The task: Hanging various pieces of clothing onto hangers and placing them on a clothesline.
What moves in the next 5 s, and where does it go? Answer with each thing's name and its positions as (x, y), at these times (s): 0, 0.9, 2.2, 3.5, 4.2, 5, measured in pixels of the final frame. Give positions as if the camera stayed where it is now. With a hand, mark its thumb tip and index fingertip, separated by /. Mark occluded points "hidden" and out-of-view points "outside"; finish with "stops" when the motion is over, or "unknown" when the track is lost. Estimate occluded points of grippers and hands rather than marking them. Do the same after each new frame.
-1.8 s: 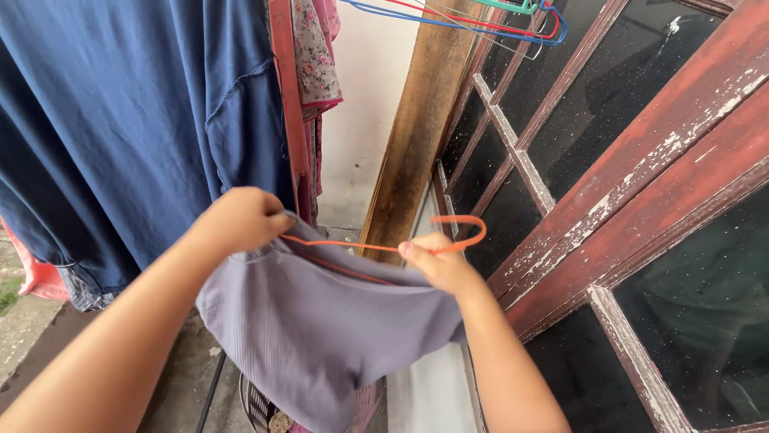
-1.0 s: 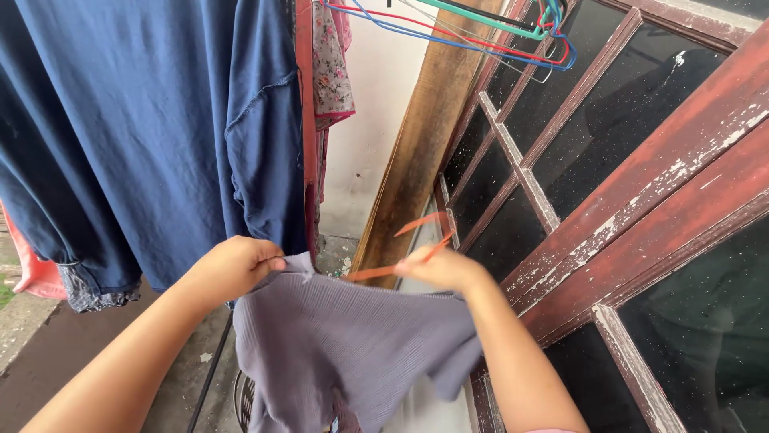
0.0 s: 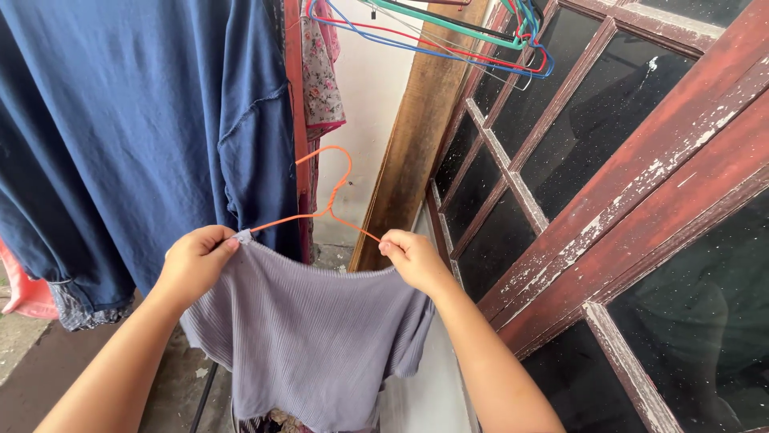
lilac ribbed shirt: (312, 337) (219, 142) (337, 173) stops
orange wire hanger: (328, 213) hidden outside stops
silver wire hanger: (469, 54) (469, 54) (469, 54) (650, 106) (586, 114) (643, 161)
blue wire hanger: (445, 42) (445, 42) (445, 42) (445, 42) (519, 105) (552, 113)
left hand: (236, 240)/(236, 242) outside (262, 298)/(257, 251) (537, 4)/outside (455, 118)/(491, 112) (530, 112)/(520, 93)
right hand: (385, 248)/(384, 255) outside (348, 225)/(363, 186) (665, 126)/(654, 125) (621, 126)/(637, 96) (699, 143)/(696, 131)

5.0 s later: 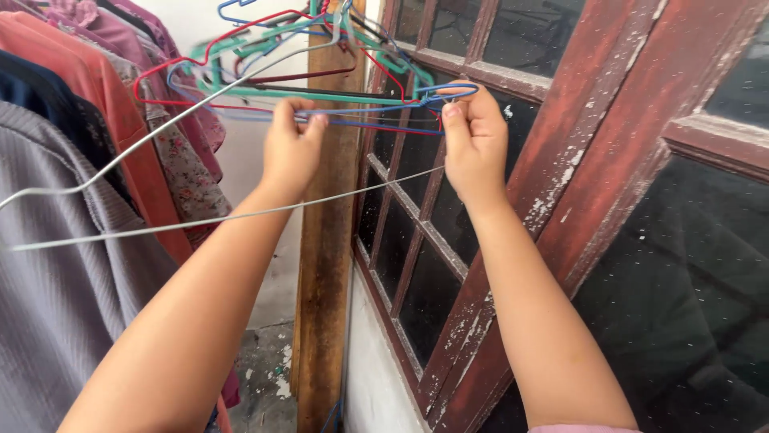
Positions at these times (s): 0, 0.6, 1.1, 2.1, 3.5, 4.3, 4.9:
silver wire hanger: (258, 150) (228, 194) (365, 140) (156, 78) stops
blue wire hanger: (342, 113) (301, 157) (283, 194) (300, 284) (276, 130) stops
left hand: (325, 118)/(310, 103) (249, 129)/(230, 131) (232, 161)/(211, 181) (266, 275)/(239, 288) (245, 191)/(210, 138) outside outside
right hand: (449, 103)/(442, 94) (439, 119)/(428, 111) (516, 125)/(505, 126) (393, 254)/(417, 181) (347, 170)/(369, 111) outside outside

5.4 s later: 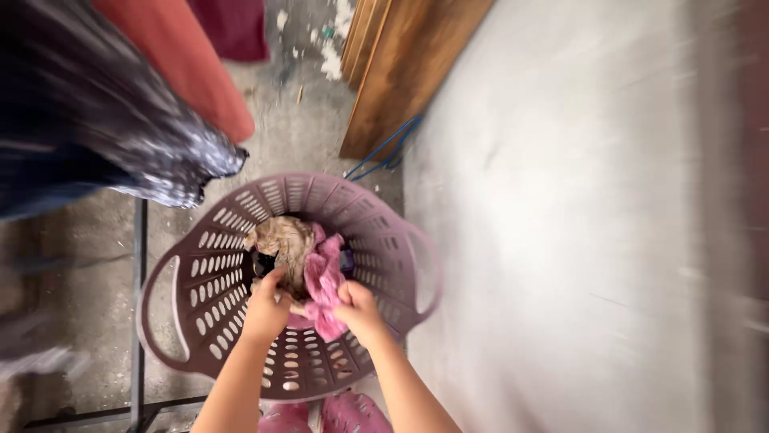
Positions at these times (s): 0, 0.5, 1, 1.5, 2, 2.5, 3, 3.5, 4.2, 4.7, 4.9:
pink patterned pants: (322, 286) outside hidden hidden hidden hidden hidden hidden hidden hidden hidden
left hand: (287, 297)/(283, 270) outside unknown
right hand: (335, 309)/(350, 304) outside unknown

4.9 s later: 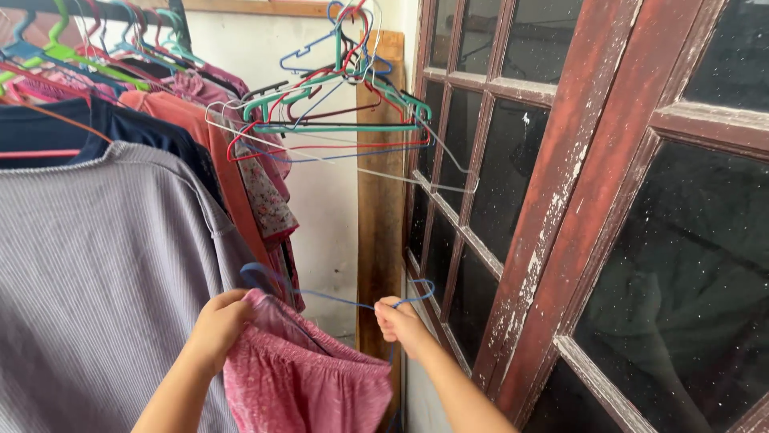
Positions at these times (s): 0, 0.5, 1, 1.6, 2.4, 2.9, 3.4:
blue wire hanger: (336, 301) (329, 370) (322, 359) (283, 313) (86, 139) (35, 73) (68, 110)
pink patterned pants: (300, 379) (327, 423) (318, 432) (281, 420) (119, 305) (81, 247) (112, 266)
left hand: (250, 308)/(263, 299) (273, 359)/(271, 358) (279, 361)/(271, 365) (207, 367)/(197, 366) outside outside outside
right hand: (377, 303)/(386, 316) (345, 356)/(357, 362) (336, 340)/(348, 346) (286, 303)/(292, 312) (233, 186)/(231, 188) (183, 120)/(186, 124) (192, 155)/(194, 155)

